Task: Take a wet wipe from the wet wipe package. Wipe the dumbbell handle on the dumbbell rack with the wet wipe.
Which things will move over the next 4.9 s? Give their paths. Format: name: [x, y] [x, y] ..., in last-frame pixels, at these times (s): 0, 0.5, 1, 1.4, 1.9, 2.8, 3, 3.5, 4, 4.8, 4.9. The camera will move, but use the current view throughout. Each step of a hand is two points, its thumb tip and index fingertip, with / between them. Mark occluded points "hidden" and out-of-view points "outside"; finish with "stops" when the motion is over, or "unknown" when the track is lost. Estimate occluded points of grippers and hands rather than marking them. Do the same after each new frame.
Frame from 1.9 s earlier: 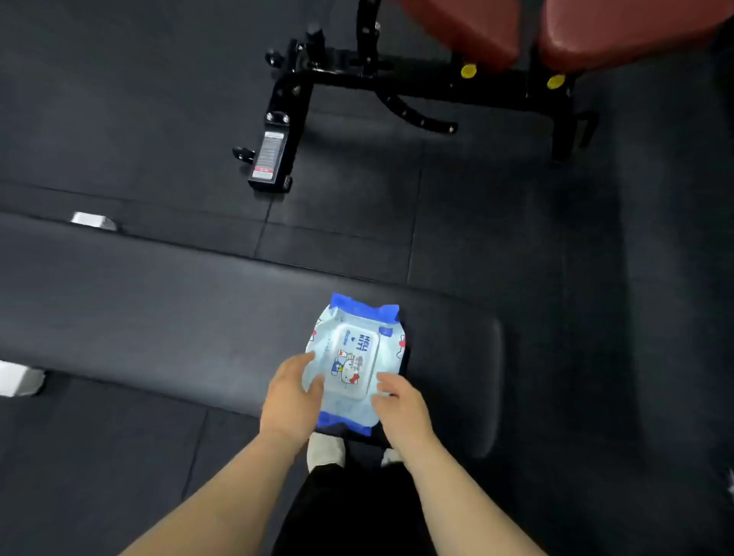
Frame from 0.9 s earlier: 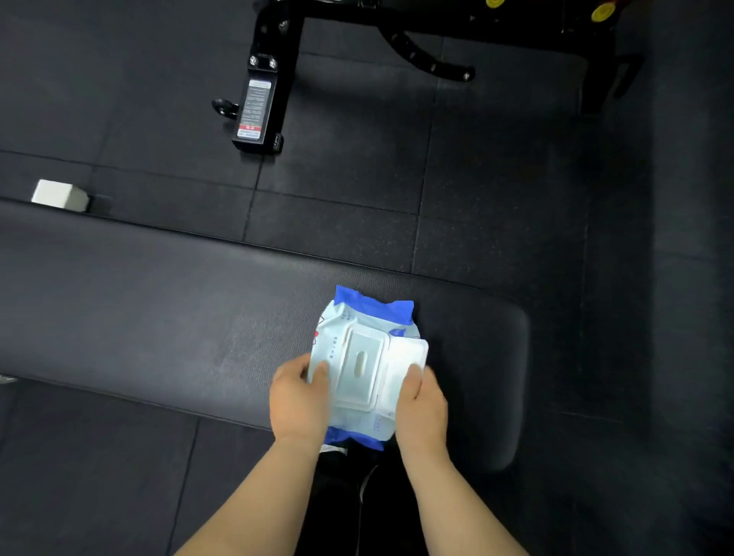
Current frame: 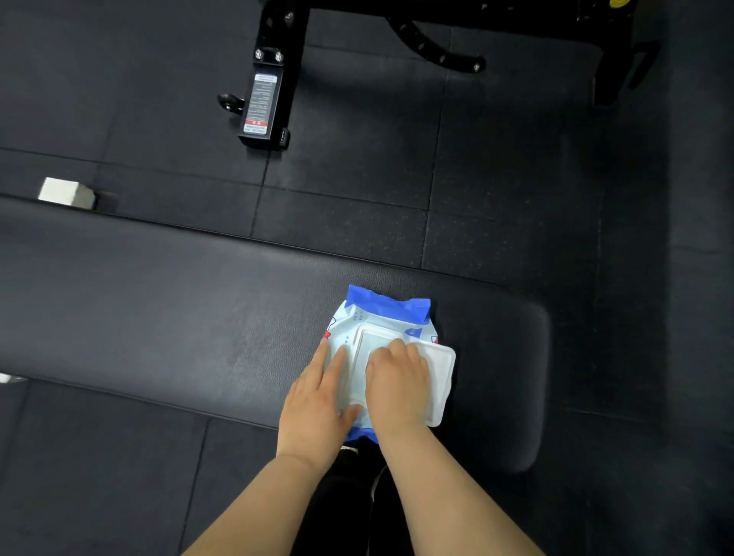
blue wet wipe package: [377, 362] [380, 366] [379, 366] [375, 365] [373, 365] [361, 339] [361, 339] [361, 339] hidden hidden hidden
white wet wipe: hidden hidden hidden [403, 374] [495, 399] hidden hidden hidden hidden hidden hidden
left hand: [361, 391]/[342, 331] [358, 387]/[345, 331] [360, 387]/[345, 331] [357, 387]/[344, 333] [362, 371]/[359, 333] unknown
right hand: [353, 413]/[365, 395] [370, 368]/[370, 372] [369, 365]/[364, 371] [426, 351]/[423, 360] [512, 344]/[503, 354] unknown

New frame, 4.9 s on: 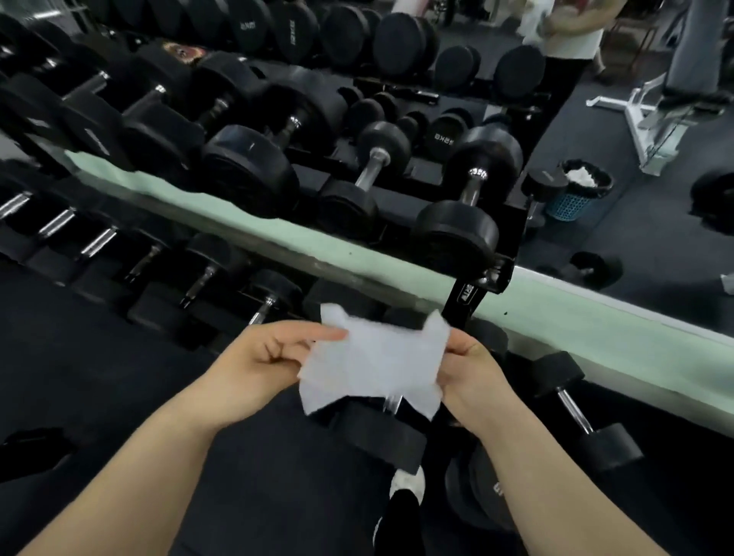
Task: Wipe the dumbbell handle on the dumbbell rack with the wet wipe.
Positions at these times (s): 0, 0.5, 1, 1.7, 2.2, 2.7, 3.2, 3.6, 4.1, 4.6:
white wet wipe: [374, 360] [397, 250] [515, 176] [465, 186] [482, 184] [468, 196] [464, 200] [468, 206] [479, 212] [481, 217]
left hand: [312, 377]/[356, 337] [397, 222]/[397, 193] [407, 204]/[418, 181] [464, 205]/[456, 199] [466, 202]/[466, 179] [467, 203]/[466, 179] [465, 205]/[460, 191] [467, 203]/[467, 180] stops
right hand: [413, 362]/[409, 350] [389, 264]/[393, 235] [522, 170]/[516, 161] [464, 194]/[459, 206] [478, 168]/[474, 173] [469, 201]/[463, 207] [465, 212]/[456, 211] [471, 207]/[460, 203] [493, 197]/[482, 195] [480, 210]/[480, 202]

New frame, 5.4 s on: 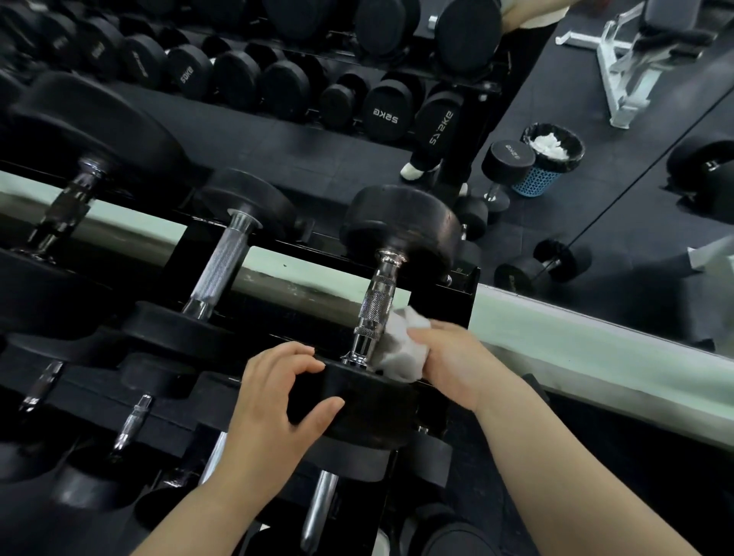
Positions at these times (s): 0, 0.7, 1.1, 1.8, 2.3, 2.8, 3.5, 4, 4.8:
white wet wipe: [403, 345] [411, 288] [381, 331] [385, 324] [274, 290] [347, 309] [338, 315] [347, 319] [353, 311]
left hand: [342, 408]/[338, 367] [344, 404]/[332, 359] [344, 403]/[332, 359] [345, 344]/[327, 291] [293, 264]/[277, 267] [364, 300]/[355, 292] [344, 295]/[350, 293] [360, 290]/[354, 290] [357, 301]/[367, 268]
right hand: [400, 333]/[391, 328] [404, 272]/[408, 263] [378, 326]/[371, 319] [387, 309]/[395, 305] [377, 338]/[366, 335] [390, 363]/[365, 374] stops

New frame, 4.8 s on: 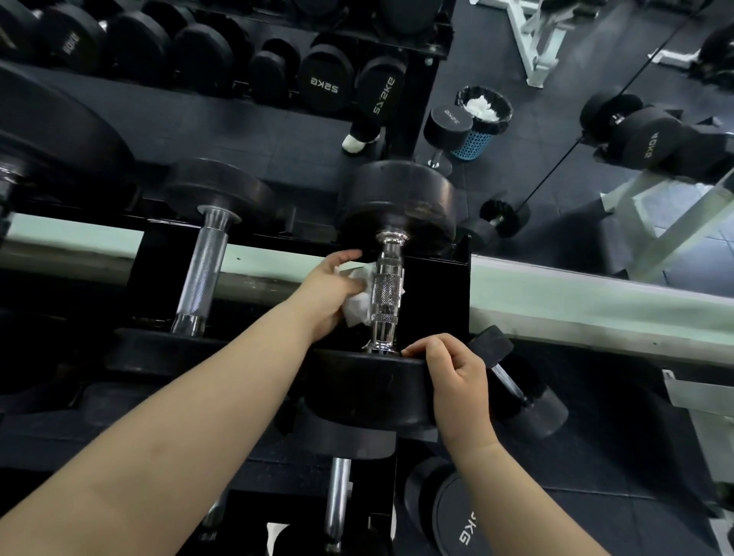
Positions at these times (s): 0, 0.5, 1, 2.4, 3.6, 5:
white wet wipe: [360, 297] [308, 345] [198, 525] outside [5, 428] [193, 245]
left hand: [364, 286]/[367, 251] [286, 304]/[312, 300] [71, 540]/[239, 438] outside [11, 373]/[31, 376] [128, 336]/[153, 320]
right hand: [425, 343]/[402, 360] [414, 325]/[415, 310] [218, 434]/[232, 468] outside [51, 397]/outside [185, 267]/[187, 259]

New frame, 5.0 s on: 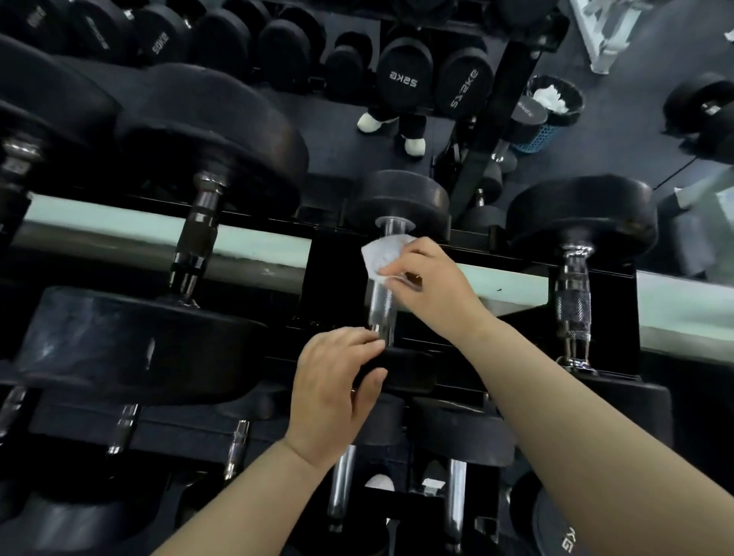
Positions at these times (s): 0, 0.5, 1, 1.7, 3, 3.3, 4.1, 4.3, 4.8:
white wet wipe: [385, 257] [373, 276] [369, 293] [381, 240] [406, 257] [398, 290] [392, 314] [339, 286] [369, 259]
left hand: [382, 352]/[381, 334] [384, 351]/[381, 333] [380, 356]/[376, 335] [382, 358]/[378, 335] [387, 363]/[377, 335] [384, 361]/[377, 335] [399, 306]/[397, 266] [327, 260]/[322, 270] [382, 254]/[378, 251]
right hand: [380, 279]/[376, 269] [375, 290]/[372, 292] [371, 314]/[370, 320] [376, 250]/[375, 256] [402, 245]/[400, 244] [394, 279]/[393, 284] [387, 305]/[370, 290] [404, 295]/[400, 272] [394, 344]/[384, 344]

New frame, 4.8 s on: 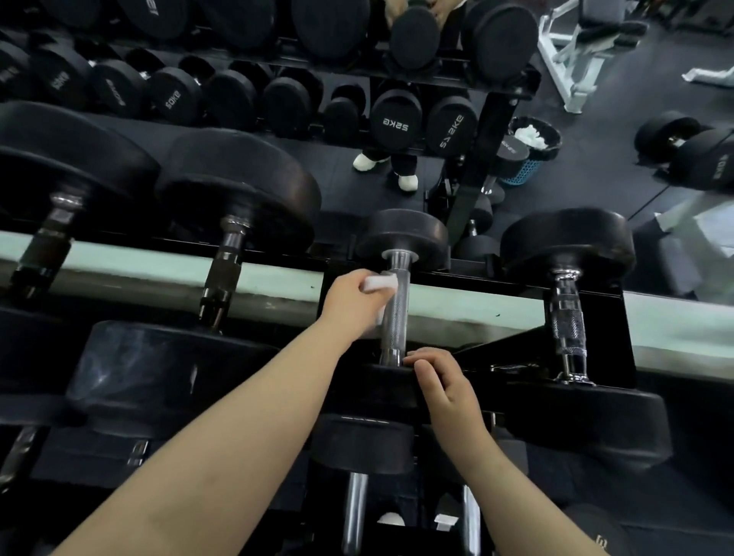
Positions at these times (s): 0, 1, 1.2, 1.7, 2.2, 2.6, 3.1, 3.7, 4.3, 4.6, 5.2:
white wet wipe: [380, 288] [378, 333] [382, 295] [384, 298] [385, 307] [381, 308] [366, 334] [249, 359] [217, 237] [207, 288] [222, 247]
left hand: [392, 282]/[388, 280] [379, 337]/[381, 343] [395, 287]/[391, 300] [379, 276]/[391, 276] [382, 295]/[389, 279] [381, 294]/[388, 280] [362, 327]/[372, 305] [229, 311]/[210, 279] [93, 341]/[108, 316] [67, 331]/[115, 318] [87, 333]/[115, 315]
right hand: [409, 364]/[399, 364] [420, 364]/[406, 366] [419, 363]/[406, 367] [420, 363]/[405, 365] [419, 362]/[405, 367] [420, 364]/[406, 369] [422, 366]/[406, 373] [238, 341]/[238, 318] [211, 255]/[217, 235] [200, 299]/[209, 302] [209, 244]/[219, 255]

